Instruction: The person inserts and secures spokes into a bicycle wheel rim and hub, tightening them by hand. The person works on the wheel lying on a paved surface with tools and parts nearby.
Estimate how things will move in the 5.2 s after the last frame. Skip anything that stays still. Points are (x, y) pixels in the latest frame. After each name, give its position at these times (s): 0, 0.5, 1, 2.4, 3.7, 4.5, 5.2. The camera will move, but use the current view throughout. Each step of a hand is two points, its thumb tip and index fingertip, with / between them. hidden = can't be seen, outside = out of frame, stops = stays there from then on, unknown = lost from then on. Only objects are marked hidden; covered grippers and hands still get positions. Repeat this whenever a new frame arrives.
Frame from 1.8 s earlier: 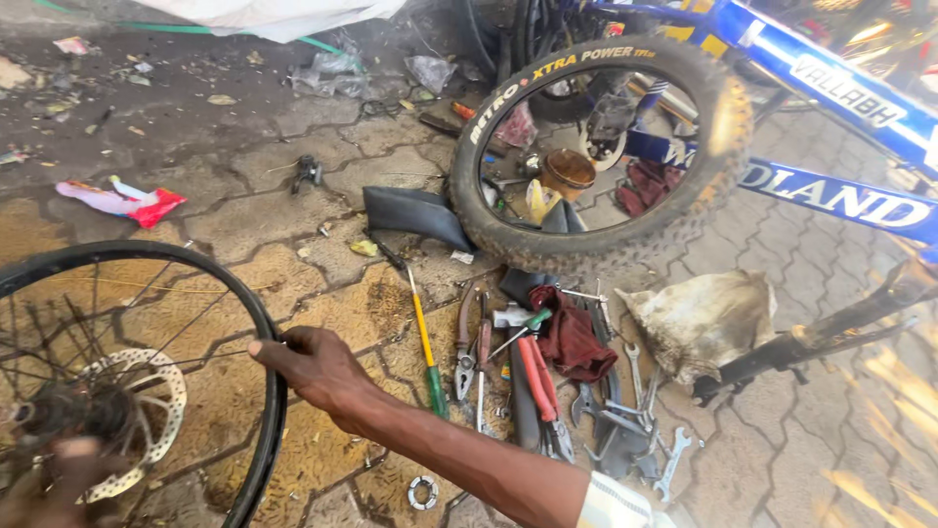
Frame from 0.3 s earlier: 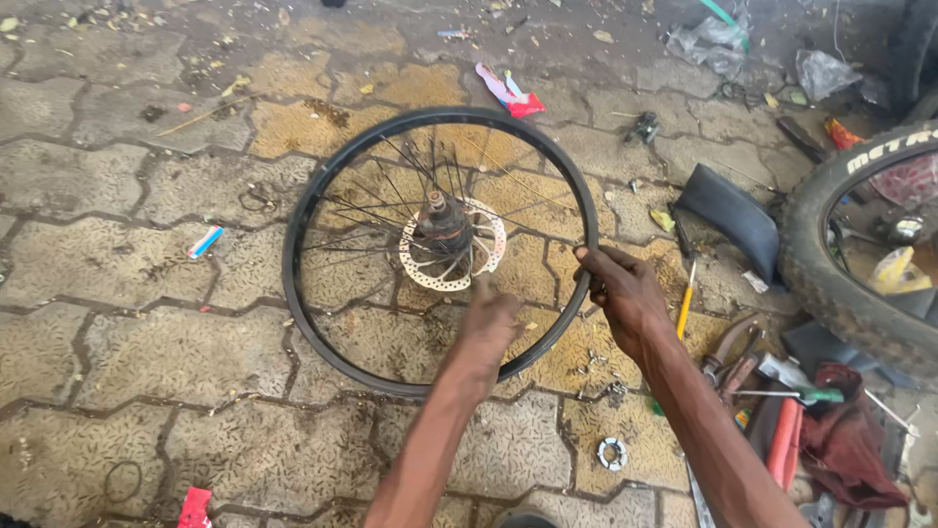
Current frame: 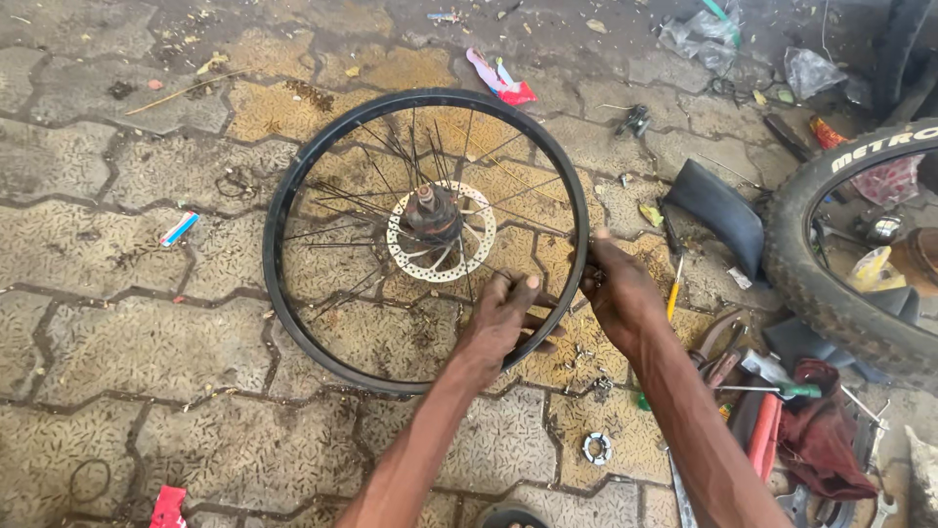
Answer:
left hand: (531, 276)/(534, 287) (539, 246)/(538, 260) (537, 243)/(541, 260) (568, 262)/(565, 255) (552, 261)/(555, 232) (520, 297)/(521, 306) (545, 242)/(543, 258)
right hand: (593, 239)/(581, 246) (620, 274)/(620, 262) (606, 282)/(603, 272) (576, 282)/(576, 273) (568, 285)/(573, 279) (602, 269)/(594, 252) (611, 278)/(604, 278)

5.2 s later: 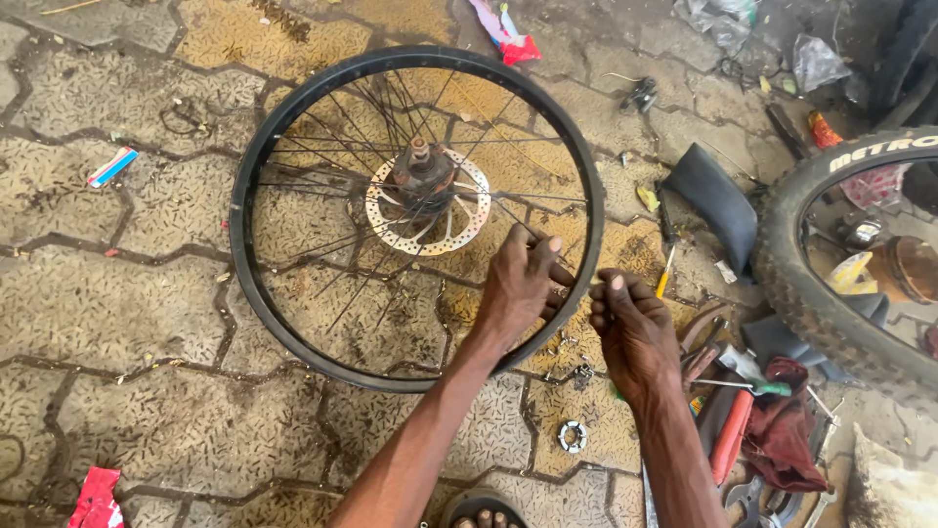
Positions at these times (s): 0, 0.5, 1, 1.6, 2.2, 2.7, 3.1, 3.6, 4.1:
left hand: (551, 240)/(544, 254) (554, 242)/(526, 232) (560, 242)/(537, 253) (561, 243)/(535, 257) (579, 252)/(575, 239) (577, 261)/(576, 234) (567, 264)/(575, 222) (571, 263)/(588, 211) (573, 256)/(579, 215)
right hand: (616, 286)/(609, 285) (599, 285)/(603, 272) (590, 288)/(597, 281) (591, 287)/(595, 283) (589, 287)/(587, 281) stops

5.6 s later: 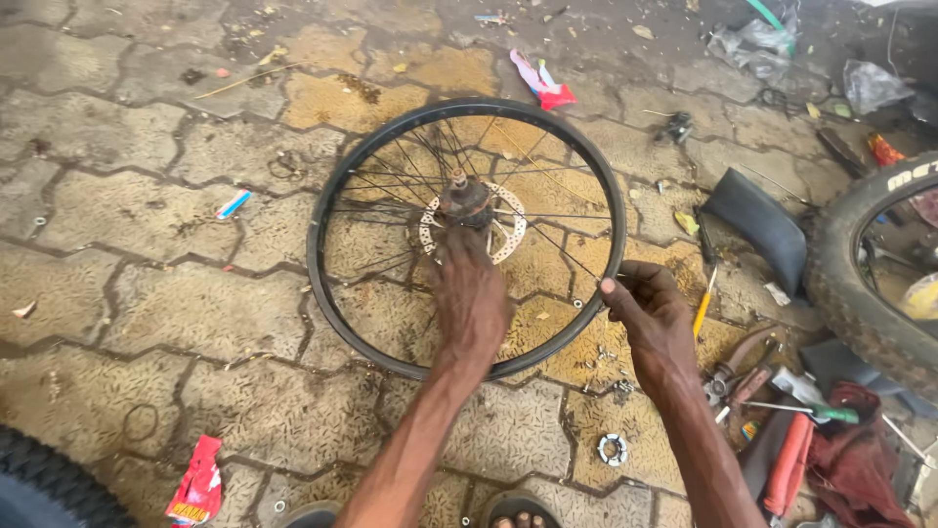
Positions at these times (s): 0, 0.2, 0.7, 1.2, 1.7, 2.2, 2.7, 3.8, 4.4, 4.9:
left hand: (479, 278)/(463, 229) (432, 271)/(416, 244) (555, 308)/(556, 316) (441, 202)/(439, 192) (446, 228)/(434, 195) (485, 251)/(476, 244) (501, 247)/(503, 257) (573, 276)/(511, 271) (586, 287)/(596, 282) (589, 285)/(596, 274)
right hand: (605, 289)/(616, 276) (599, 293)/(608, 282) (596, 290)/(606, 281) (600, 297)/(607, 289) (568, 308)/(577, 309) (596, 269)/(598, 266) (592, 264)/(595, 269) (622, 299)/(616, 297) (633, 296)/(628, 295) (619, 304)/(624, 295)

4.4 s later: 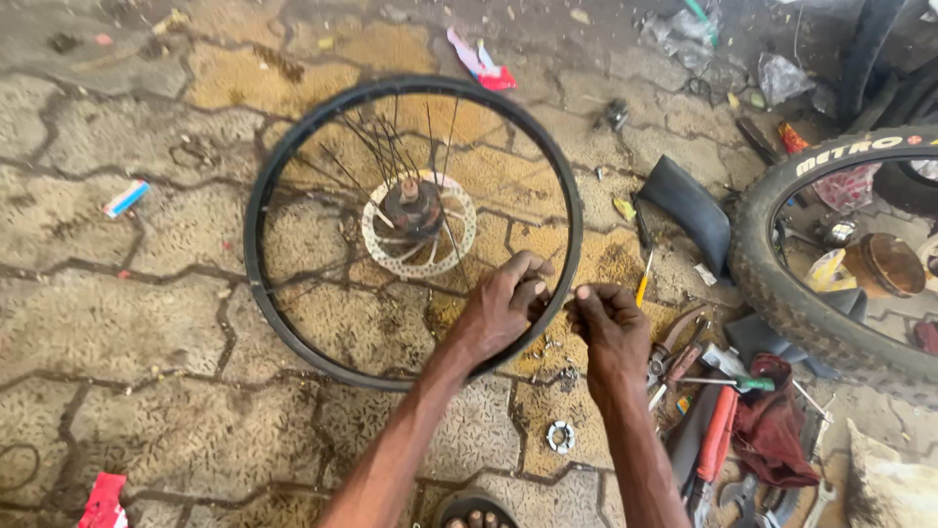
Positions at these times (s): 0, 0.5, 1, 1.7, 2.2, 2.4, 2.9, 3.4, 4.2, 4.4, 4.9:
left hand: (538, 283)/(548, 278) (541, 281)/(547, 270) (540, 278)/(544, 271) (547, 283)/(548, 262) (549, 275)/(551, 253) (547, 277)/(552, 242) (540, 265)/(544, 233) (539, 277)/(543, 243) (537, 274)/(539, 282) (544, 270)/(531, 275) (552, 271)/(534, 275)
right hand: (584, 291)/(579, 290) (570, 300)/(576, 291) (565, 299)/(571, 294) (564, 294)/(565, 289) (559, 297)/(562, 291) (561, 298)/(562, 289) (571, 316)/(564, 302) (563, 306)/(556, 306) (582, 295)/(583, 283) (569, 302)/(575, 296) (563, 304)/(574, 301)

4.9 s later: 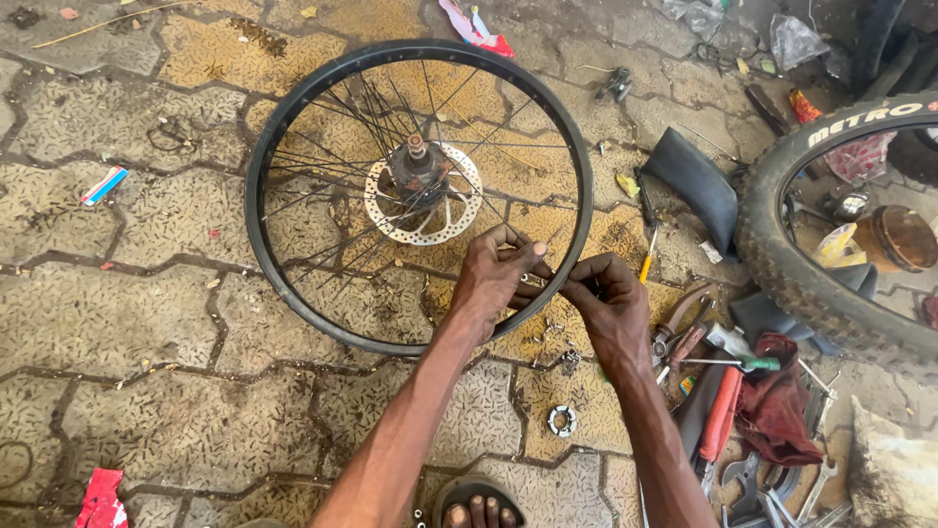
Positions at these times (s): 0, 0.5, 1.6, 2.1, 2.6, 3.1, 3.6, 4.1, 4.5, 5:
black spoked bicycle wheel with disc rotor: (419, 197) (415, 198) (415, 192) (423, 190) (419, 185) (435, 187) (434, 191) (437, 211) (435, 215) (448, 218)
left hand: (550, 250)/(531, 255) (540, 242)/(513, 235) (555, 249)/(562, 213) (549, 258)/(561, 222) (400, 191)/(378, 131) (367, 178)/(375, 144) (394, 266)/(391, 277) (443, 206)/(421, 164) (388, 194)/(397, 147) (405, 176)/(412, 157)
right hand: (562, 285)/(573, 282) (558, 277)/(559, 272) (552, 274)/(553, 268) (552, 273)/(556, 268) (560, 262)/(566, 254) (537, 274)/(536, 287) (535, 281)/(539, 280) (554, 284)/(550, 275) (541, 306)/(540, 301) (570, 287)/(561, 284)

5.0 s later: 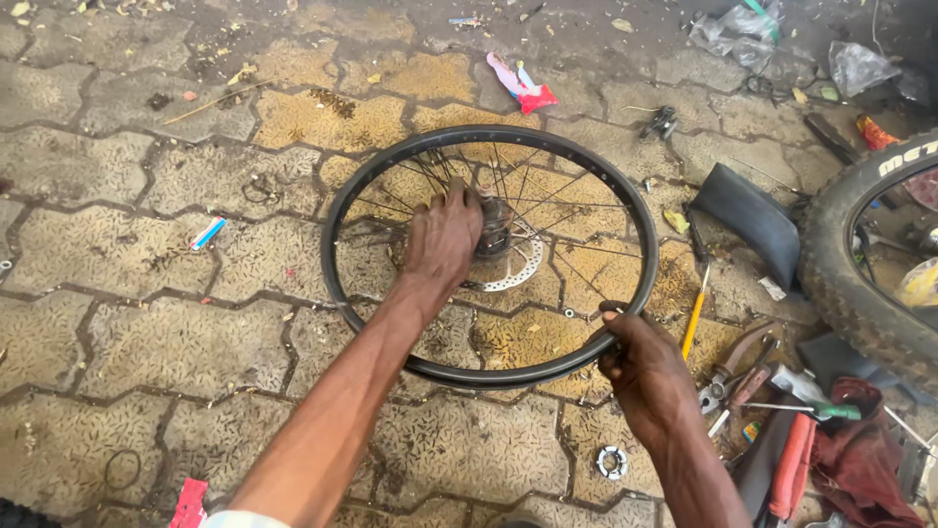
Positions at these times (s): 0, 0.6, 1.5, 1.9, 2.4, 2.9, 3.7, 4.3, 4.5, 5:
black spoked bicycle wheel with disc rotor: (490, 254) (496, 253) (495, 252) (492, 260) (487, 257) (486, 256) (495, 245) (483, 245) (485, 241) (484, 234)
left hand: (452, 216)/(458, 199) (443, 277)/(445, 277) (410, 266)/(420, 227) (398, 248)/(432, 214) (465, 301)/(460, 288) (530, 265)/(534, 260) (597, 306)/(544, 281) (610, 304)/(607, 306) (617, 306)/(624, 292) (607, 290)/(614, 276)
right hand: (607, 318)/(600, 315) (652, 297)/(637, 302) (616, 312)/(597, 328) (626, 309)/(604, 323) (616, 311)/(597, 322) (618, 317)/(595, 324) (644, 308)/(617, 312) (648, 329)/(634, 305) (655, 330)/(652, 307) (668, 311)/(664, 299)

